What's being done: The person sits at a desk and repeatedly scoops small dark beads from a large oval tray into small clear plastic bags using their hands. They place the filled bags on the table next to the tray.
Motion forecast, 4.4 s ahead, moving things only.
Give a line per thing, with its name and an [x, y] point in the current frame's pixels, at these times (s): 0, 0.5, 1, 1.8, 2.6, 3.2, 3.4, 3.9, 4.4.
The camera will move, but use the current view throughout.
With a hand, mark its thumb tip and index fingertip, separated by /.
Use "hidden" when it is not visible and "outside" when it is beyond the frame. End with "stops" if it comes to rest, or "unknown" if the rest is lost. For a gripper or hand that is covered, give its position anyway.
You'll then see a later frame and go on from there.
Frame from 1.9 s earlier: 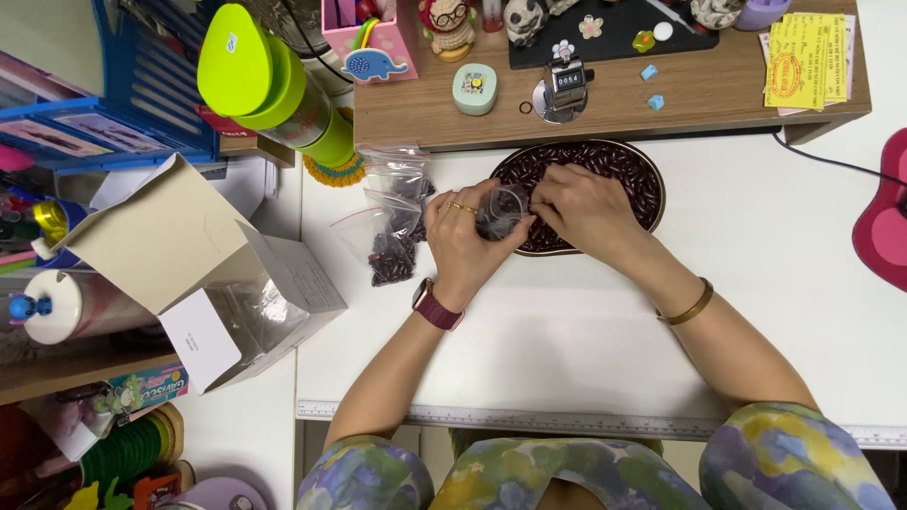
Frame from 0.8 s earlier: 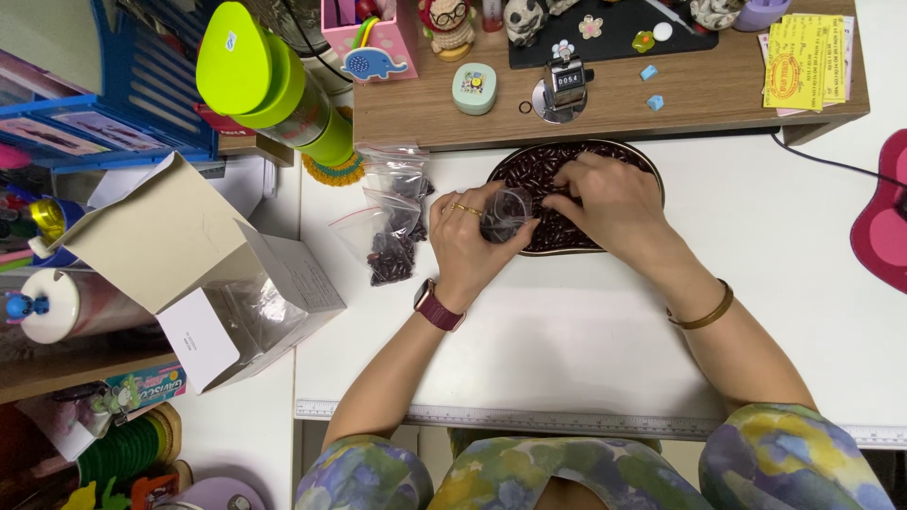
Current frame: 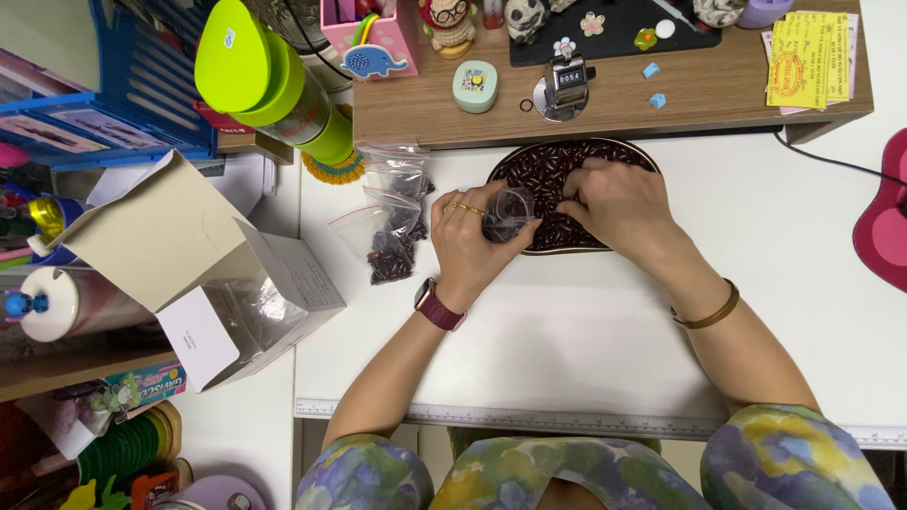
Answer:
right hand: [572, 205]/[573, 195] [546, 197]/[541, 192] [574, 212]/[576, 208] [571, 207]/[570, 200] [548, 193]/[541, 188] [566, 209]/[566, 206] [553, 198]/[552, 191] [563, 209]/[565, 208] [561, 201]/[562, 203]

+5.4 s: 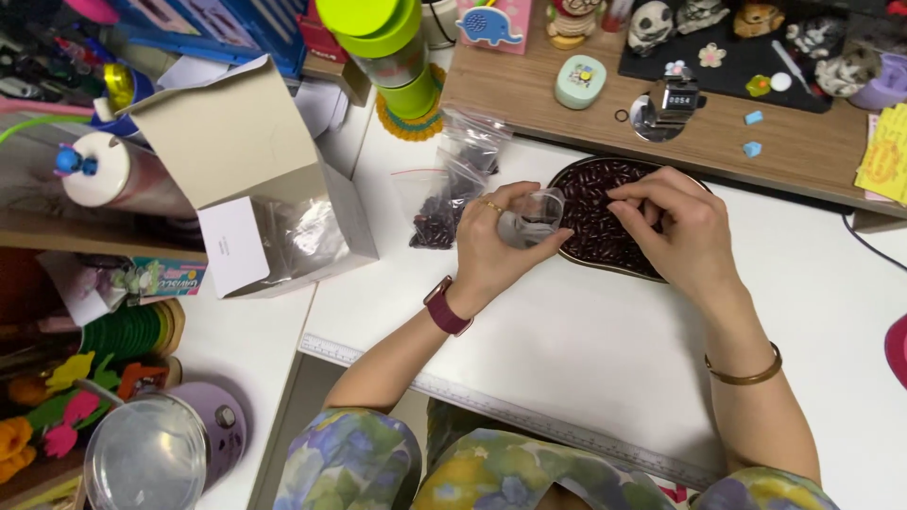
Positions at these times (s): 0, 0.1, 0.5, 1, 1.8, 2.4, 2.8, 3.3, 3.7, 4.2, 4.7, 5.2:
small clear zip bag of beads: [530, 220] [486, 230] [416, 214] [423, 231] stops
small clear zip bag: hidden hidden hidden hidden [301, 193] [584, 225] [582, 236] [581, 232] [584, 224] [576, 230] [568, 227] [577, 233]
left hand: [566, 237]/[537, 188] [521, 240]/[483, 194] [453, 216]/[365, 186] [302, 241]/[288, 207] [318, 206]/[324, 214] [593, 283]/[595, 180] [593, 271]/[611, 187] [614, 269]/[605, 192] [606, 255]/[600, 184] [602, 240]/[602, 190] [587, 248]/[581, 200] [598, 253]/[590, 202]
right hand: [616, 203]/[613, 197] [606, 210]/[605, 199] [589, 216]/[590, 206] [590, 217]/[589, 207] [586, 233]/[581, 219] [589, 233]/[586, 232] [592, 239]/[595, 243] [603, 237]/[596, 221] [617, 220]/[596, 221] [597, 234]/[591, 238] [663, 231]/[666, 212] [636, 216]/[636, 210]

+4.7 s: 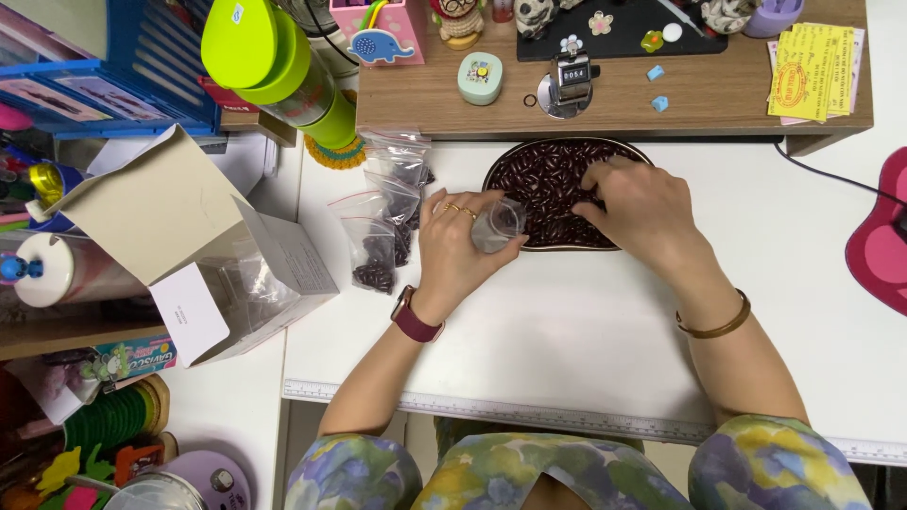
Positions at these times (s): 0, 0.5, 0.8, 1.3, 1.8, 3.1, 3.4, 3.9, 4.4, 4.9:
right hand: [590, 208]/[591, 189] [559, 200]/[559, 194] [576, 204]/[575, 187] [548, 197]/[544, 193] [570, 213]/[569, 204] [556, 205]/[555, 194] [553, 204]/[553, 200] [555, 223]/[552, 216] [564, 201]/[563, 194] [568, 210]/[569, 202]

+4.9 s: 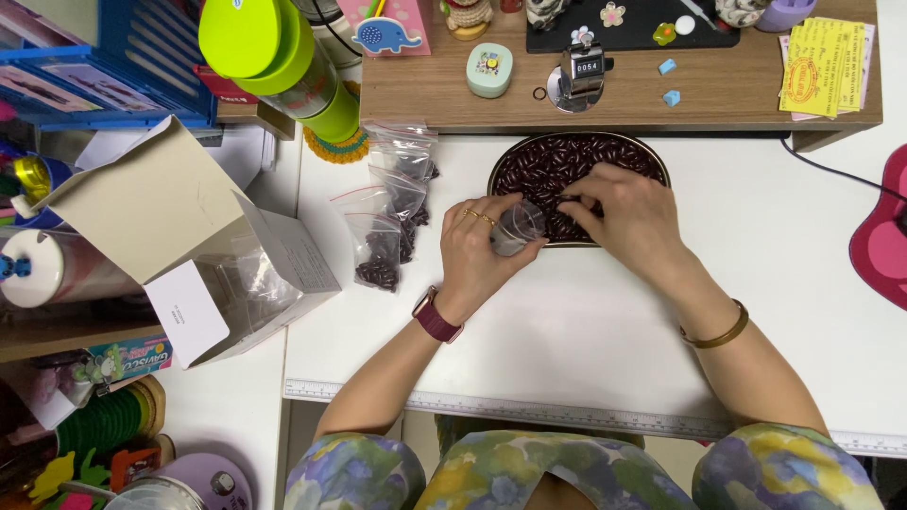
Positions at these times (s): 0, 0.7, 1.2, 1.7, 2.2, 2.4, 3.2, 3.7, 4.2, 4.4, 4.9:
right hand: [572, 207]/[573, 199] [572, 207]/[569, 198] [584, 215]/[584, 208] [636, 224]/[650, 207] [600, 193]/[598, 182] [555, 211]/[546, 207] [604, 199]/[602, 196] [598, 215]/[597, 204] [601, 200]/[603, 191] [609, 211]/[609, 198] [598, 201]/[596, 191]

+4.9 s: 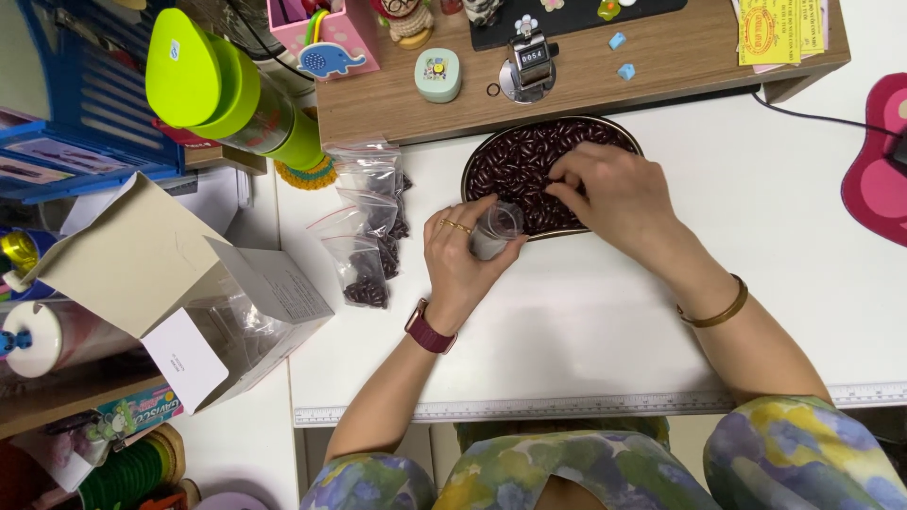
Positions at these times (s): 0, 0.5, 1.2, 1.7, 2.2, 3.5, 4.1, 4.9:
right hand: [563, 190]/[560, 180] [535, 207]/[531, 204] [571, 185]/[567, 183] [557, 197]/[556, 187] [537, 195]/[537, 191] [519, 208]/[518, 199] [541, 200]/[541, 198] [529, 207]/[527, 203]

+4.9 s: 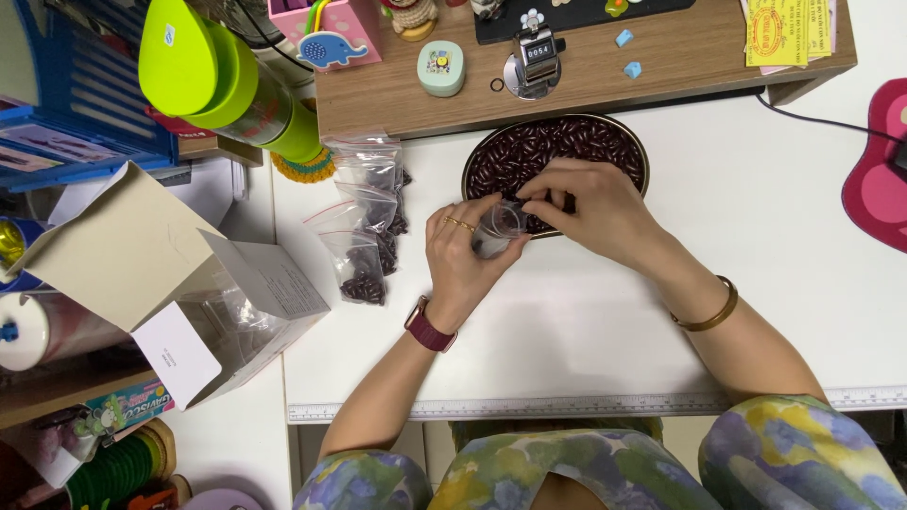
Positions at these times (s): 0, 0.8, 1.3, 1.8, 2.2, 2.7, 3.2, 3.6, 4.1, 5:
right hand: [532, 205]/[529, 200] [547, 192]/[543, 188] [562, 191]/[563, 187] [568, 203]/[569, 189] [534, 206]/[530, 205] [558, 202]/[557, 193] [544, 206]/[544, 182] [529, 201]/[528, 198] [576, 208]/[580, 198] [564, 196]/[563, 190]

